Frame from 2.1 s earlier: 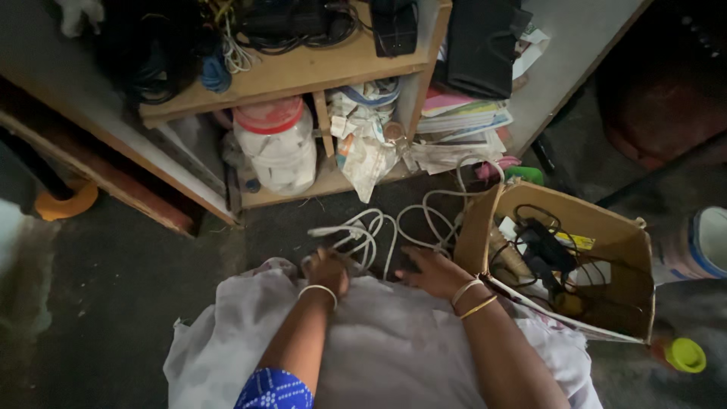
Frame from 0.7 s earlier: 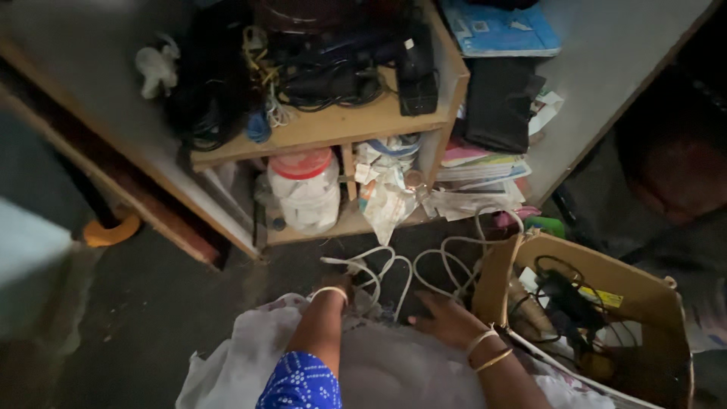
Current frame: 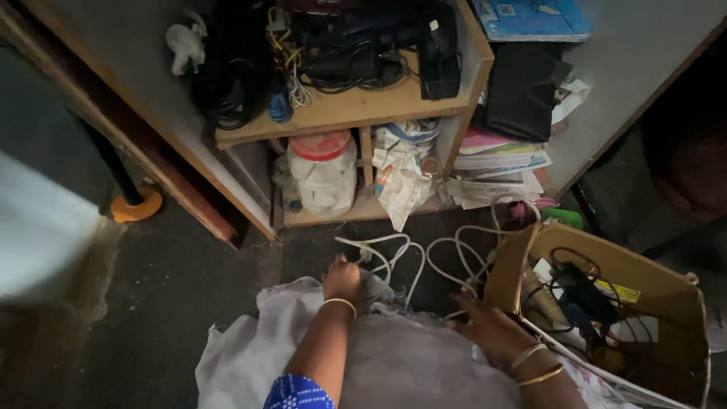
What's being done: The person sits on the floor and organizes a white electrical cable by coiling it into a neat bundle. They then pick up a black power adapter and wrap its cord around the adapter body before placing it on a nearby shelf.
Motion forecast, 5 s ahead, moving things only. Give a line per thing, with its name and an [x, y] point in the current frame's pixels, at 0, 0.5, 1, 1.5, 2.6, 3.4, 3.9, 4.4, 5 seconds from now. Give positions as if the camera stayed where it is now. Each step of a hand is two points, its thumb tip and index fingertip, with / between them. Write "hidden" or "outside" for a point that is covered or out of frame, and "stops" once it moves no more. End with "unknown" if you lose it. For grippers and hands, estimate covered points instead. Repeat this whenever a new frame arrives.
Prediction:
white electrical cable: [383, 264] [385, 265] [378, 274] [369, 277] [394, 312] [415, 282] [368, 273] [390, 323] [329, 258]
left hand: [355, 284]/[351, 273] [358, 255]/[359, 238] [360, 257]/[363, 243] [353, 256]/[357, 243] [419, 334]/[417, 317] [411, 285]/[417, 290] [353, 260]/[374, 271] [368, 312]/[374, 333] [301, 238]/[327, 238]
right hand: [453, 327]/[456, 298] [479, 289]/[476, 269] [480, 258]/[480, 236] [396, 310]/[391, 290] [422, 308]/[428, 272] [456, 268]/[440, 261] [397, 322]/[389, 299] [409, 306]/[405, 286] [409, 291]/[417, 288]

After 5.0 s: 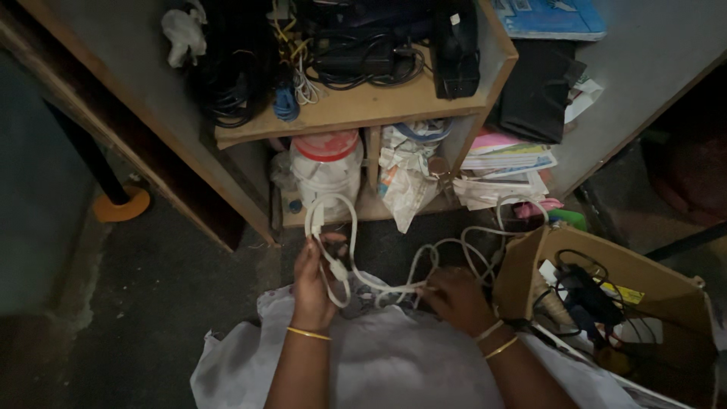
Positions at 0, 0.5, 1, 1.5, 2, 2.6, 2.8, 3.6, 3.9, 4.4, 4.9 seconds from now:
white electrical cable: [338, 259] [392, 288] [413, 299] [422, 303] [411, 290] [354, 270] [322, 261] [308, 259] [310, 259] [345, 259] [374, 263]
left hand: [309, 238]/[337, 237] [372, 250]/[393, 254] [424, 305]/[431, 290] [431, 338]/[433, 303] [407, 285]/[427, 282] [327, 252]/[358, 233] [291, 252]/[311, 228] [271, 250]/[290, 231] [282, 248]/[297, 230] [334, 243]/[344, 230] [372, 250]/[378, 239]
right hand: [420, 292]/[428, 288] [422, 317]/[428, 309] [426, 307]/[439, 285] [424, 310]/[445, 284] [490, 264]/[454, 250] [429, 291]/[430, 269] [429, 295]/[438, 272] [443, 279]/[455, 278] [439, 282]/[446, 272] [433, 286]/[435, 280] [421, 308]/[425, 298]

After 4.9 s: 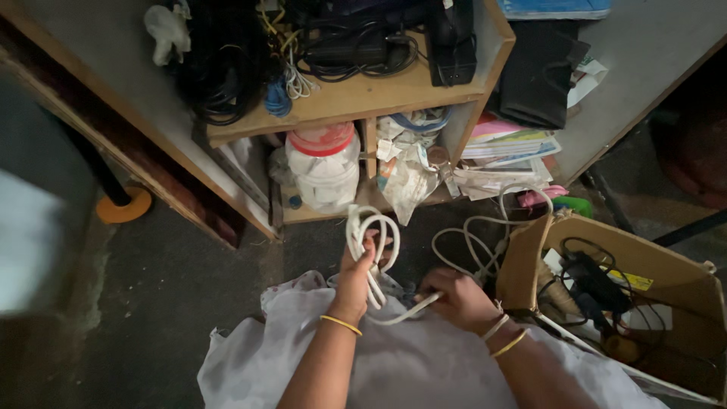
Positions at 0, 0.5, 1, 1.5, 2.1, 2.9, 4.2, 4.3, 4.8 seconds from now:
white electrical cable: [373, 256] [421, 284] [430, 291] [432, 280] [332, 263] [351, 267] [431, 294] [431, 294] [380, 265]
left hand: [370, 243]/[376, 231] [413, 266]/[414, 258] [449, 314]/[437, 265] [428, 304]/[432, 268] [327, 251]/[326, 233] [360, 263]/[359, 241] [439, 318]/[430, 277] [438, 313]/[433, 275] [398, 259]/[397, 252]
right hand: [421, 300]/[425, 290] [471, 256]/[462, 269] [455, 258]/[456, 265] [449, 263]/[448, 262] [437, 280]/[435, 252] [451, 258]/[449, 249] [447, 273]/[448, 262] [450, 273]/[451, 261] [454, 272]/[449, 255]

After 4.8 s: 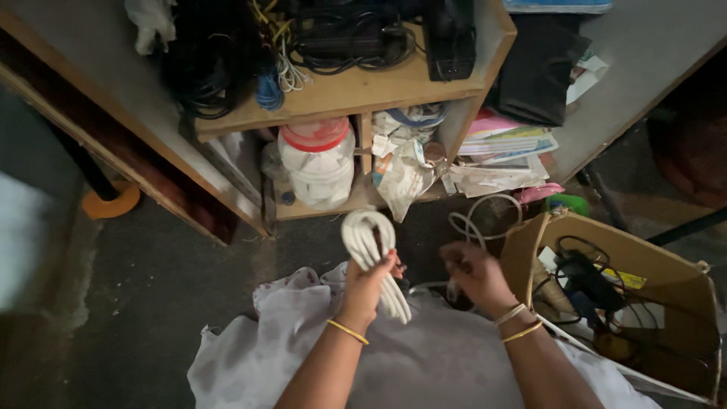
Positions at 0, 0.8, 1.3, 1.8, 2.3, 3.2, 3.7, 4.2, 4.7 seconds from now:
white electrical cable: [375, 261] [322, 260] [344, 264] [326, 260] [340, 259] [410, 288] [407, 294] [406, 289] [392, 284]
left hand: [393, 256]/[392, 248] [315, 245]/[320, 225] [340, 251]/[347, 229] [316, 245]/[323, 223] [342, 246]/[347, 227] [427, 291]/[426, 280] [434, 304]/[430, 272] [413, 296]/[416, 282] [397, 304]/[410, 279]
right hand: [449, 269]/[445, 252] [447, 267]/[446, 248] [436, 271]/[434, 242] [442, 268]/[435, 256] [450, 259]/[444, 243] [446, 267]/[445, 254] [442, 273]/[440, 267] [456, 254]/[456, 244] [427, 281]/[433, 248]

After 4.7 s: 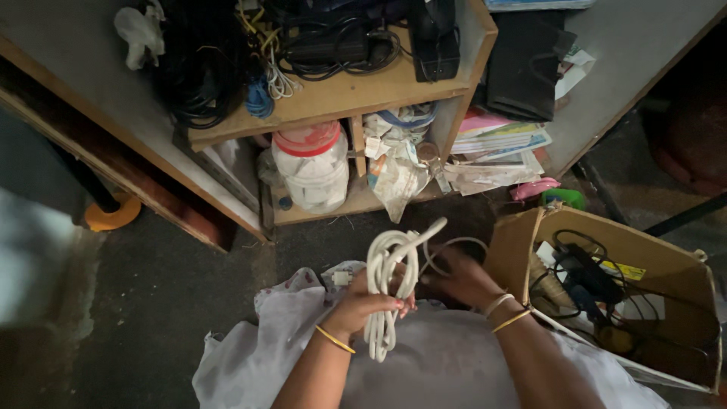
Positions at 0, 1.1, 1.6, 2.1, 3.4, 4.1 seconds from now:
white electrical cable: [390, 284] [293, 244] [367, 262] [415, 291] [414, 297] [410, 299]
left hand: [395, 304]/[408, 279] [308, 244]/[284, 225] [377, 260]/[377, 238] [423, 308]/[428, 267] [418, 283]/[422, 274] [390, 285]/[410, 276]
right hand: [426, 280]/[432, 247] [409, 318]/[413, 302] [411, 332]/[416, 316] [447, 285]/[451, 272] [446, 257]/[448, 258] [447, 265]/[449, 261]

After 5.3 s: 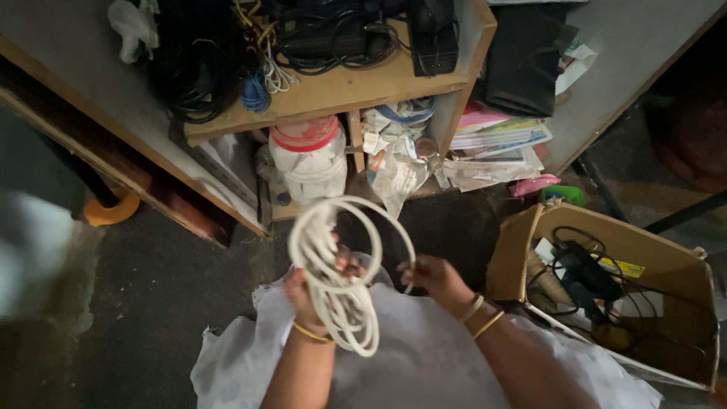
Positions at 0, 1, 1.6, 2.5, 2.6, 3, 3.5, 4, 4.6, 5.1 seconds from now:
white electrical cable: [335, 278] [295, 257] [336, 242] [407, 290] [410, 290] [391, 276] [399, 288] [390, 292] [394, 285] [394, 282]
left hand: [304, 272]/[337, 240] [276, 264]/[273, 235] [360, 249]/[339, 223] [423, 294]/[422, 271] [427, 304]/[426, 273] [393, 276]/[398, 253] [411, 300]/[416, 268] [382, 308]/[404, 281] [399, 296]/[408, 269] [401, 291]/[408, 267]
right hand: [407, 274]/[402, 269] [437, 243]/[435, 246] [410, 301]/[415, 297] [422, 278]/[439, 276] [419, 275]/[441, 272] [429, 282]/[429, 255] [439, 255]/[441, 249] [431, 283]/[432, 229] [432, 259]/[416, 239] [419, 270]/[425, 251]

